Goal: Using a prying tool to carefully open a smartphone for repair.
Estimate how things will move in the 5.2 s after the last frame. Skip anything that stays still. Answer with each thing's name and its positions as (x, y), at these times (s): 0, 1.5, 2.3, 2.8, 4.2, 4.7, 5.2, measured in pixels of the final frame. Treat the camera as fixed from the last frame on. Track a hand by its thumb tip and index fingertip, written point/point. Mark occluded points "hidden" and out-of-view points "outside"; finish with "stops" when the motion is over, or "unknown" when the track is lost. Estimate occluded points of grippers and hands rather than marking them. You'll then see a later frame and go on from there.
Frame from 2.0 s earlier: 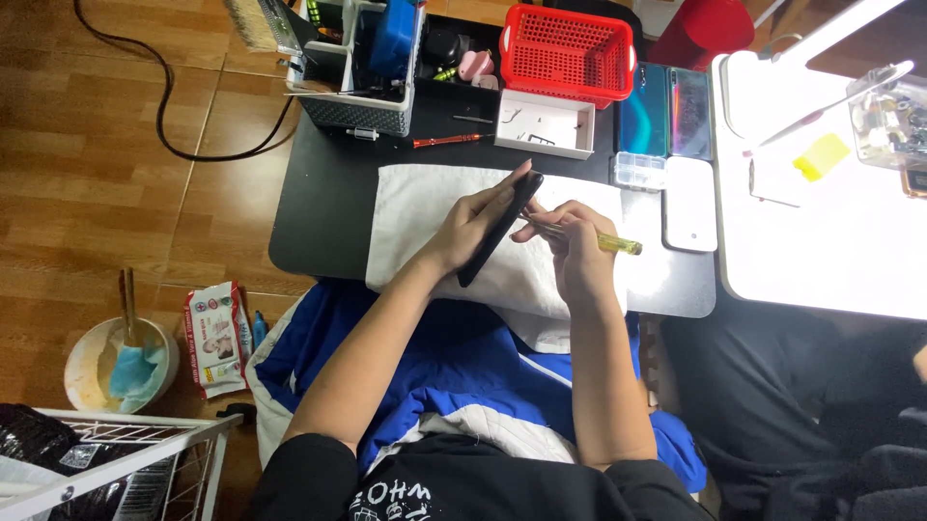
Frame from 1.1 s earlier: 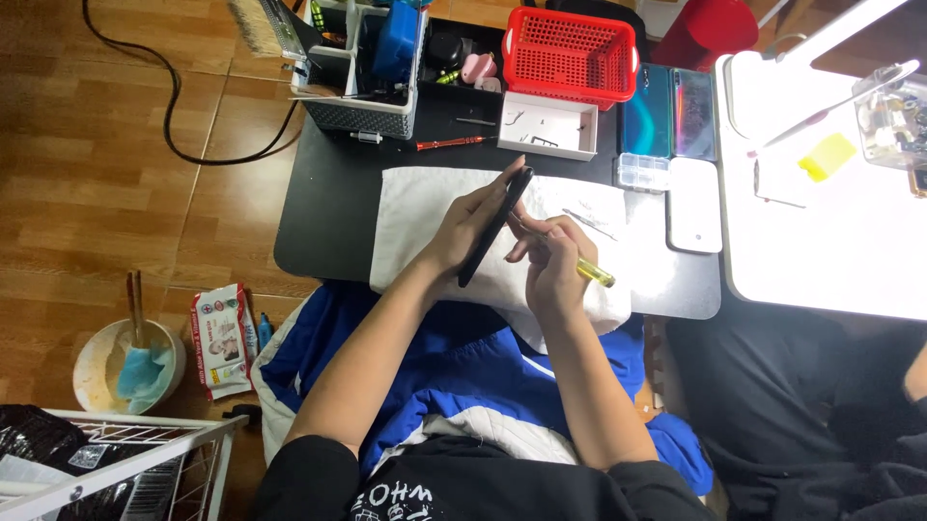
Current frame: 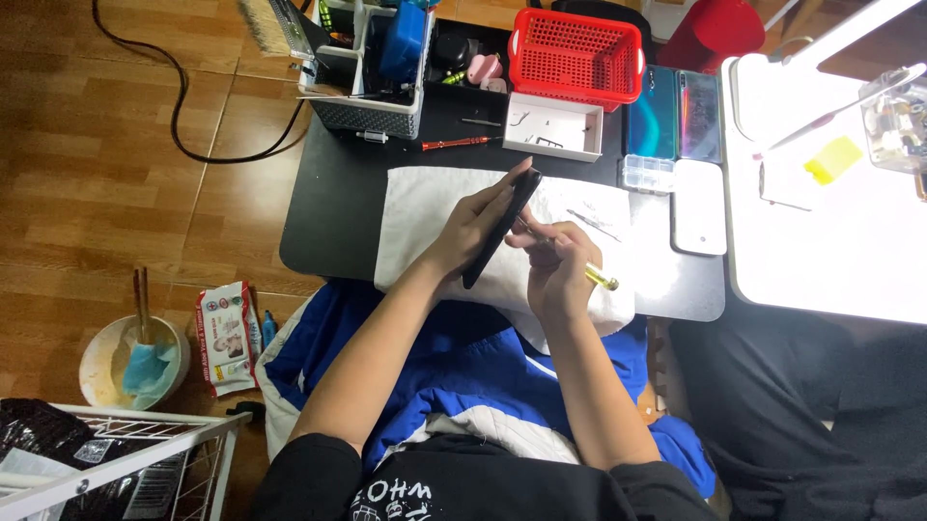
black smartphone: (501, 229) (499, 208) (525, 223) (535, 235) (531, 236) (530, 242) (530, 247)
yellow-handled screwdriver: (585, 269) hidden (535, 244) stops
left hand: (510, 194)/(528, 166) (492, 192)/(506, 190) (525, 228)/(535, 203) (521, 231)/(541, 222) (526, 240)/(555, 234) (531, 245)/(554, 236) (527, 253)/(550, 243)
right hand: (556, 238)/(533, 223) (519, 254)/(508, 252) (564, 238)/(546, 199) (571, 253)/(562, 227) (577, 258)/(561, 217) (582, 257)/(564, 234) (577, 262)/(564, 239)

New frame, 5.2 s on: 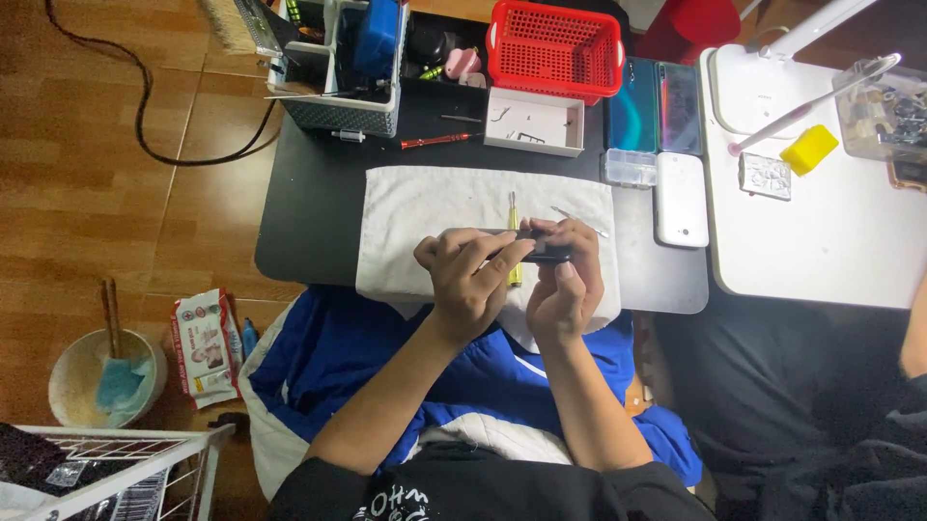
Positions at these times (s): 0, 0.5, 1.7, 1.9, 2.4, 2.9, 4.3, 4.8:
black smartphone: (513, 249) (511, 250) (513, 252) (513, 254) (514, 258) (515, 261) (512, 276) (510, 277)
left hand: (511, 256)/(534, 244) (510, 256)/(539, 248) (506, 255)/(525, 253) (508, 255)/(527, 253) (511, 262)/(527, 258) (506, 267)/(526, 263) (492, 272)/(498, 270) (492, 279)/(494, 274)
right hand: (561, 263)/(547, 240) (565, 269)/(552, 251) (554, 267)/(574, 218) (555, 268)/(576, 228) (564, 273)/(591, 245) (574, 265)/(592, 243) (562, 275)/(530, 273) (555, 275)/(522, 275)

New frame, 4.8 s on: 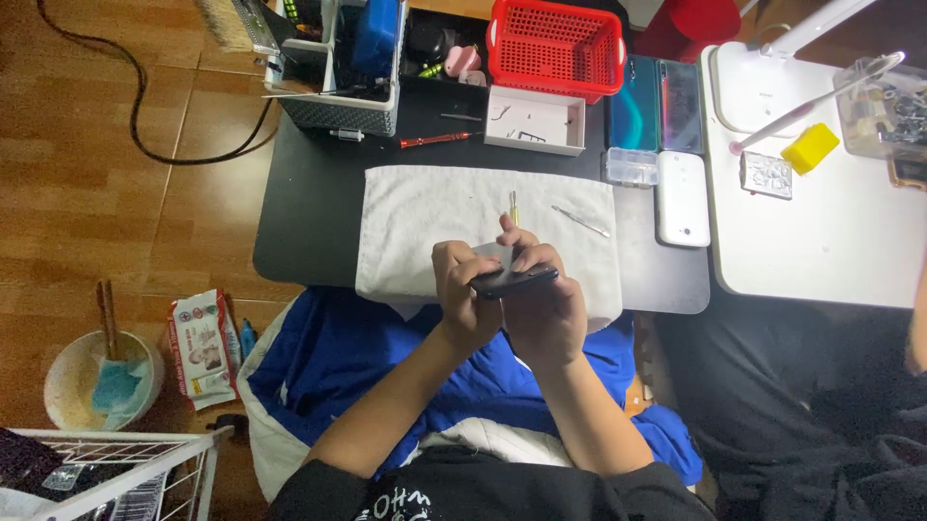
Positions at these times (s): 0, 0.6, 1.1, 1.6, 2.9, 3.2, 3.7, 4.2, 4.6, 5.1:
black smartphone: (511, 278) (506, 278) (508, 259) (513, 249) (503, 247) (497, 244) (495, 246) (498, 251) stops
left hand: (494, 280)/(495, 274) (498, 277)/(499, 278) (531, 280)/(469, 237) (517, 253)/(466, 254) (502, 254)/(455, 250) (493, 249)/(446, 246) (496, 249)/(449, 248) (496, 253)/(449, 251) (508, 269)/(457, 241) (507, 263)/(462, 212)
right hand: (557, 276)/(524, 275) (545, 271)/(532, 251) (560, 257)/(562, 245) (552, 247)/(588, 229) (565, 243)/(568, 225) (560, 243)/(561, 220) (563, 242)/(560, 227) (568, 255)/(560, 241) (555, 252)/(542, 244) (525, 253)/(513, 246)

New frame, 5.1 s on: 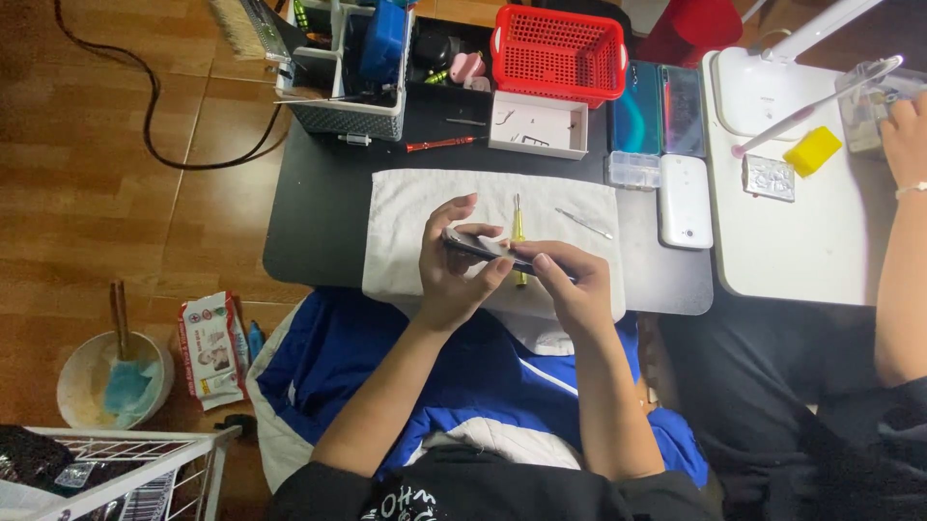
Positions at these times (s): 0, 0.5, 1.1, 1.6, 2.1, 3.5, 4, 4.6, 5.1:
black smartphone: (500, 255) (504, 255) (498, 250) (496, 250) (487, 245) (442, 243) stops
dark phone back cover: hidden hidden hidden hidden hidden (554, 214) (532, 186) outside (533, 22)
left hand: (512, 263)/(467, 213) (508, 261)/(472, 201) (495, 258)/(454, 190) (495, 255)/(458, 212) (488, 264)/(460, 200) (430, 183)/(414, 159) (560, 224)/(528, 190) outside outside
right hand: (529, 253)/(517, 246) (529, 262)/(514, 246) (515, 262)/(511, 240) (509, 258)/(506, 238) (517, 258)/(505, 247) (580, 233)/(574, 220) (505, 279)/(522, 220) (538, 253)/(542, 211) (544, 246)/(535, 217)

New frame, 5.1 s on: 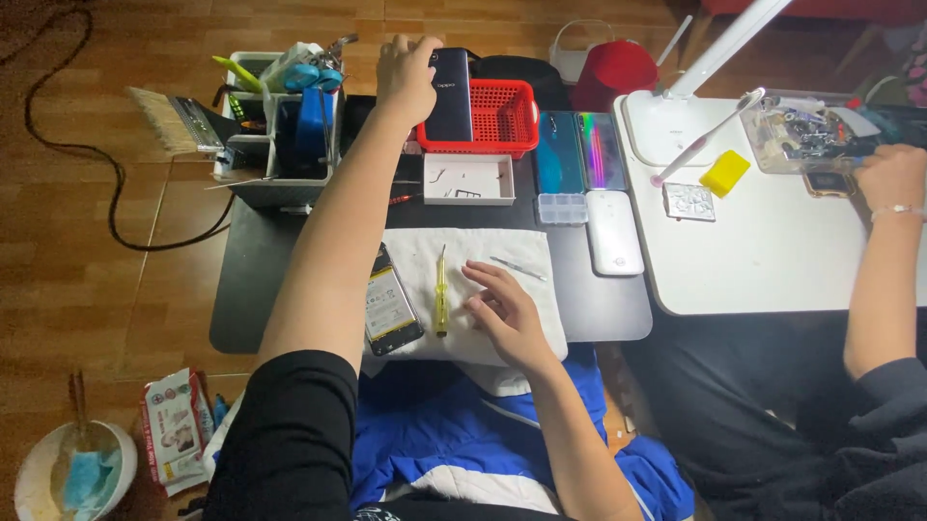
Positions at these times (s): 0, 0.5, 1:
left hand: (429, 69)/(438, 43) (444, 114)/(445, 85) (421, 340)/(407, 298)
right hand: (470, 299)/(460, 272) (466, 303)/(455, 285) (453, 327)/(451, 302)

